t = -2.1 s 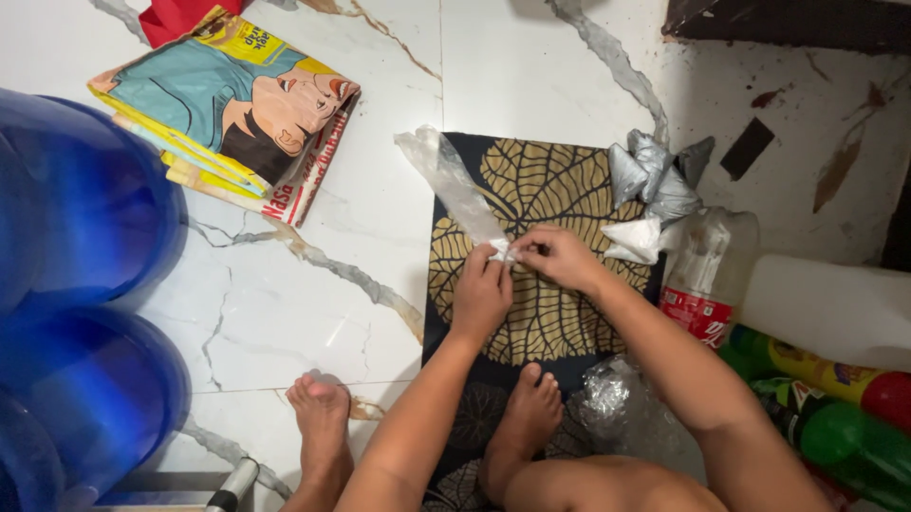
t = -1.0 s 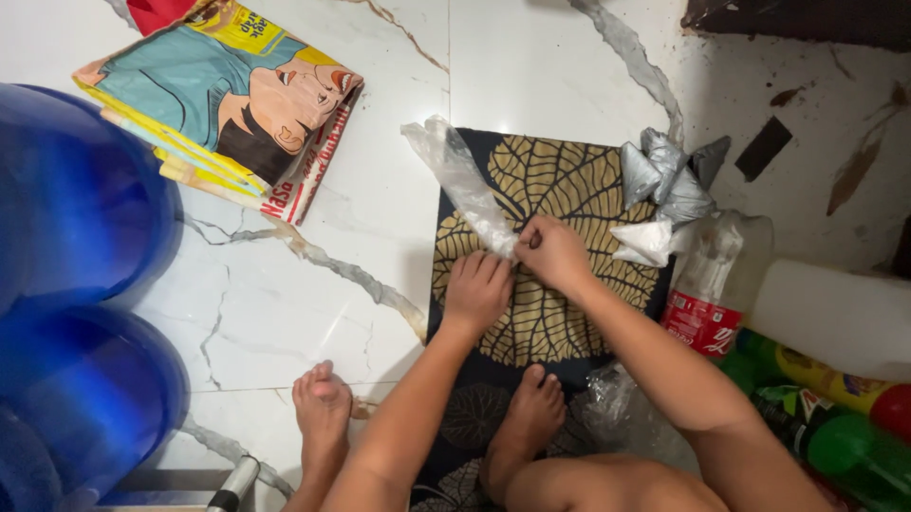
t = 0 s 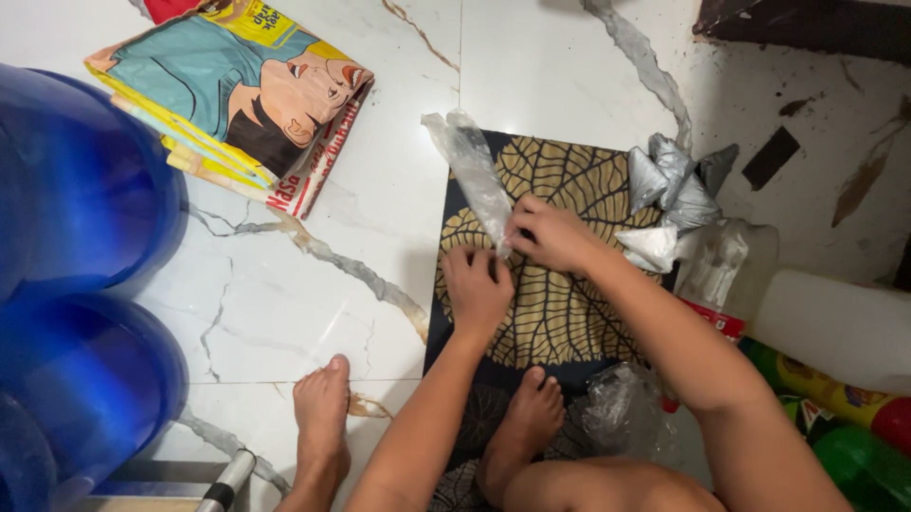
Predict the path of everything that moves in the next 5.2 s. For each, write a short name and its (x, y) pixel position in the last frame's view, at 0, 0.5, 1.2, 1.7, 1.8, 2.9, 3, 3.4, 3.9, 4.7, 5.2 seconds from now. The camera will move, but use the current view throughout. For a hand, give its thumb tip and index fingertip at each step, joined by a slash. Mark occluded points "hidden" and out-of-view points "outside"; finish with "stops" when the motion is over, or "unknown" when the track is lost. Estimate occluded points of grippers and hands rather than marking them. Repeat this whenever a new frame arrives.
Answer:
translucent white plastic bag: (480, 185) (490, 187) (565, 207) (562, 204) (564, 203) (576, 212) (578, 213) (576, 215) (581, 208) (579, 210) (585, 216)
left hand: (500, 261)/(492, 255) (500, 262)/(491, 256) (504, 291)/(508, 274) (509, 279)/(504, 276) (508, 278)/(502, 278) (525, 270)/(518, 271) (527, 270)/(518, 271) (521, 272)/(524, 260) (535, 265)/(537, 258) (543, 255)/(537, 253) (542, 254)/(538, 251)
right hand: (510, 244)/(512, 234) (514, 241)/(514, 234) (536, 282)/(528, 268) (527, 272)/(529, 263) (525, 269)/(530, 261) (538, 291)/(540, 272) (538, 291)/(541, 273) (539, 285)/(542, 272) (552, 271)/(554, 265) (566, 246)/(575, 247) (566, 250)/(572, 252)

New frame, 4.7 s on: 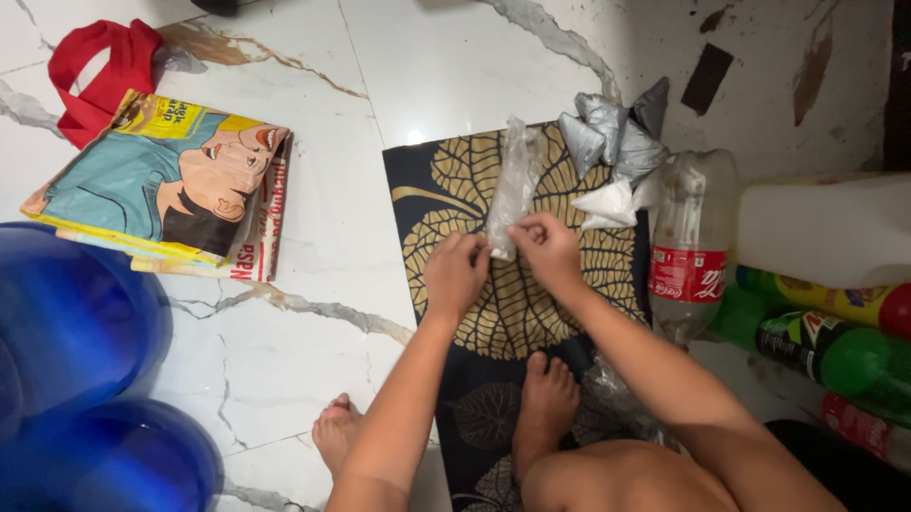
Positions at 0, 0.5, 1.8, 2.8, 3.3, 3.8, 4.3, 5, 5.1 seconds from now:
translucent white plastic bag: (512, 192) (521, 195) (532, 191) (526, 187) (525, 188) (527, 187) (525, 188) (522, 180) (522, 180)
left hand: (489, 248)/(483, 248) (488, 247)/(483, 245) (485, 255)/(498, 236) (502, 234)/(502, 228) (510, 229)/(501, 222) (496, 233)/(503, 222) (493, 238)/(503, 228) (505, 217)/(500, 215) (503, 218)/(500, 213)
right hand: (511, 230)/(523, 228) (516, 233)/(524, 232) (501, 267)/(507, 249) (521, 239)/(528, 239) (522, 236)/(536, 232) (524, 257)/(519, 236) (526, 260)/(519, 235) (524, 219)/(536, 220) (523, 216)/(538, 218)

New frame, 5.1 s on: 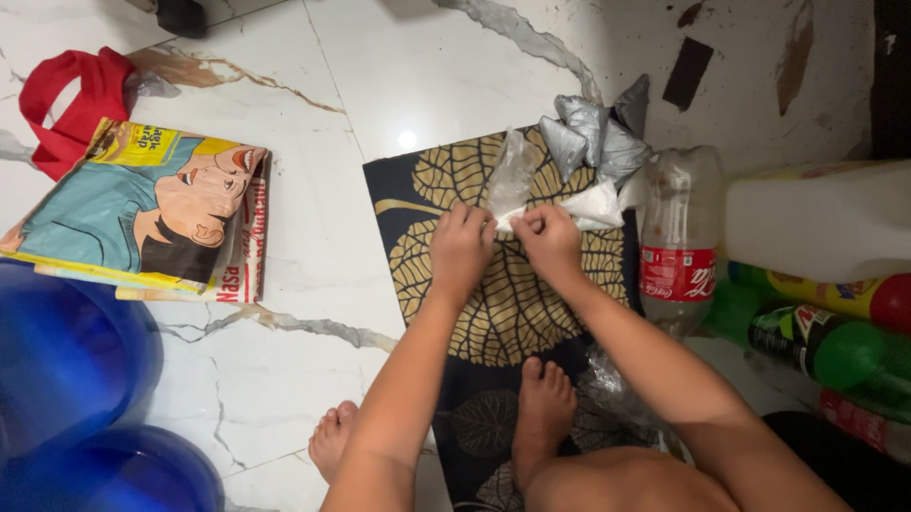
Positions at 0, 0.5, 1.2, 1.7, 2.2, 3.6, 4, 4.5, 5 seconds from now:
translucent white plastic bag: (510, 185) (511, 183) (508, 178) (503, 177) (500, 178) (497, 204) (496, 212) (513, 205) (538, 280)
left hand: (492, 225)/(488, 220) (502, 239)/(506, 220) (496, 218)/(496, 209) (487, 205)/(481, 206) (490, 203)/(474, 192) (490, 223)/(473, 214) (484, 227)/(474, 220) (495, 227)/(489, 214) (513, 282)/(510, 251)
right hand: (513, 221)/(528, 221) (518, 217)/(526, 213) (517, 213)/(515, 201) (500, 201)/(513, 200) (497, 197)/(521, 193) (507, 245)/(502, 224) (507, 239)/(504, 226) (531, 242)/(544, 221) (543, 284)/(528, 278)

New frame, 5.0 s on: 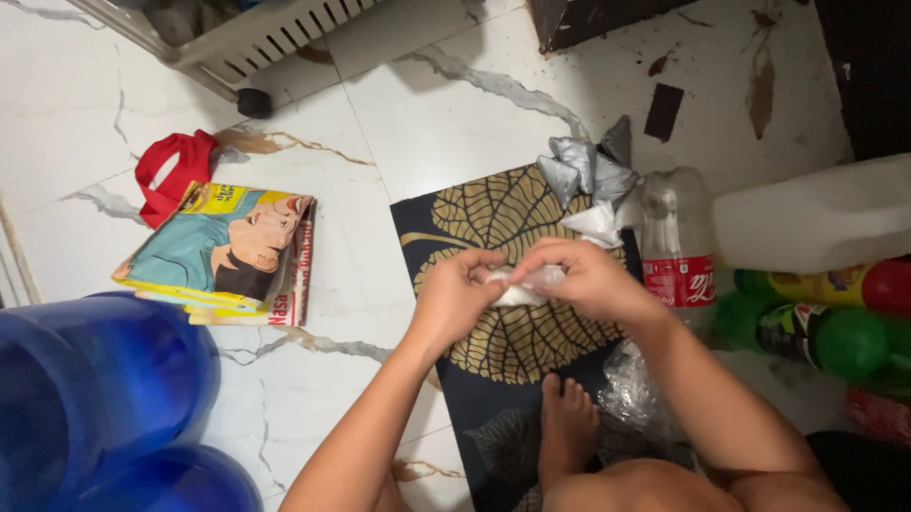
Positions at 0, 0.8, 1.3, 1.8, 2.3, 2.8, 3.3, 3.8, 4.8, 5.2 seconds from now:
translucent white plastic bag: (524, 283) (516, 293) (543, 294) (561, 299) (561, 299) (563, 301) (559, 300) (547, 322) (517, 320) (510, 303)
left hand: (502, 285)/(501, 262) (503, 299)/(497, 286) (509, 312)/(507, 302) (509, 322)/(520, 315) (506, 335)/(520, 318) (509, 340)/(525, 317) (501, 334)/(513, 323) (495, 342)/(504, 340) (496, 333)/(504, 323) (502, 319)/(503, 308)
right hand: (527, 285)/(515, 281) (535, 280)/(524, 275) (560, 293)/(556, 265) (540, 323)/(532, 289) (540, 322)/(527, 281) (539, 318)/(528, 278) (548, 317)/(535, 283) (563, 320)/(542, 307) (534, 330)/(545, 290) (521, 326)/(545, 298)

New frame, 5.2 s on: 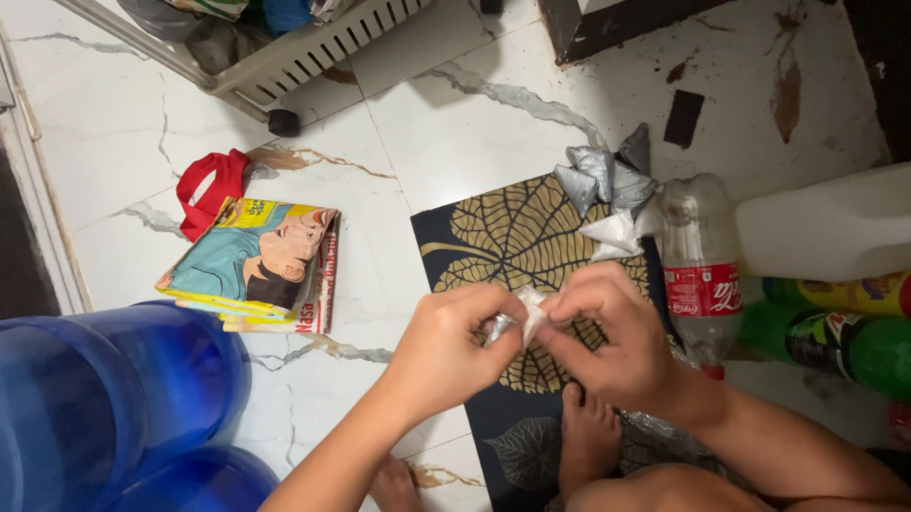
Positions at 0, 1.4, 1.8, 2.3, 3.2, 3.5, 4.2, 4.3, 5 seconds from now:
translucent white plastic bag: (524, 316) (530, 308) (540, 319) (545, 327) (524, 314) (526, 311) (524, 304) (522, 300) (520, 315)
left hand: (516, 331)/(517, 320) (521, 336)/(528, 331) (527, 348)/(536, 344) (512, 340)/(525, 337) (513, 318)/(520, 300) (520, 316)/(526, 298) (519, 302)/(522, 296) (513, 298)/(516, 290) (515, 324)/(528, 291)
right hand: (536, 338)/(558, 311) (547, 322)/(559, 287) (537, 336)/(543, 314) (555, 328)/(545, 305) (537, 316)/(532, 306) (539, 309)/(541, 301) (552, 302)/(535, 287) (552, 294)/(534, 283) (540, 319)/(532, 318)

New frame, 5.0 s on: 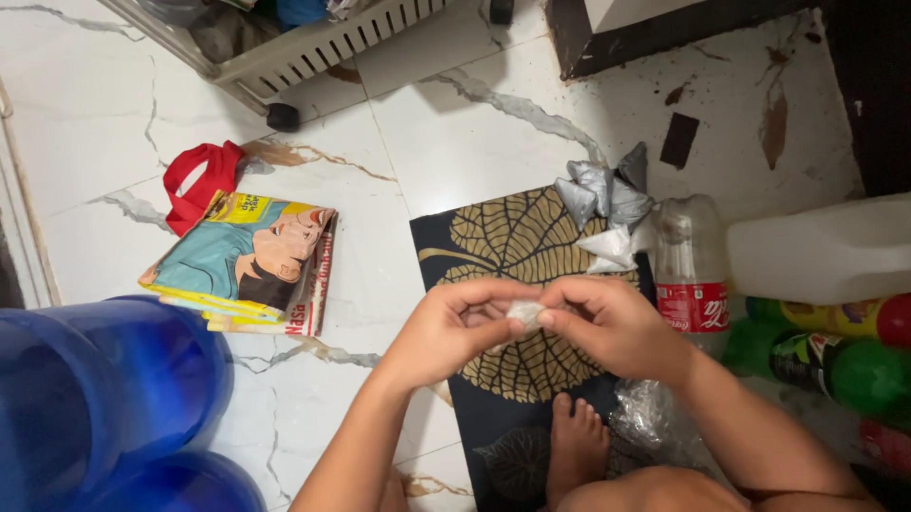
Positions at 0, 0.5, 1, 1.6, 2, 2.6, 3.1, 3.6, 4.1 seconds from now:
translucent white plastic bag: (524, 314) (523, 325) (521, 319) (538, 298) (530, 303) (526, 310) (531, 312) (520, 303) (528, 318)
left hand: (521, 323)/(533, 291) (521, 313)/(520, 301) (520, 304)/(515, 257) (524, 309)/(523, 314) (522, 311)/(521, 304) (534, 318)/(535, 313) (530, 306)/(531, 315) (523, 300)/(526, 301) (532, 304)/(524, 315)
right hand: (543, 319)/(534, 318) (537, 315)/(535, 315) (544, 299)/(537, 309) (571, 263)/(536, 282) (553, 300)/(538, 293) (538, 312)/(547, 309) (540, 313)/(539, 310) (536, 313)/(534, 330) (537, 325)/(534, 341)

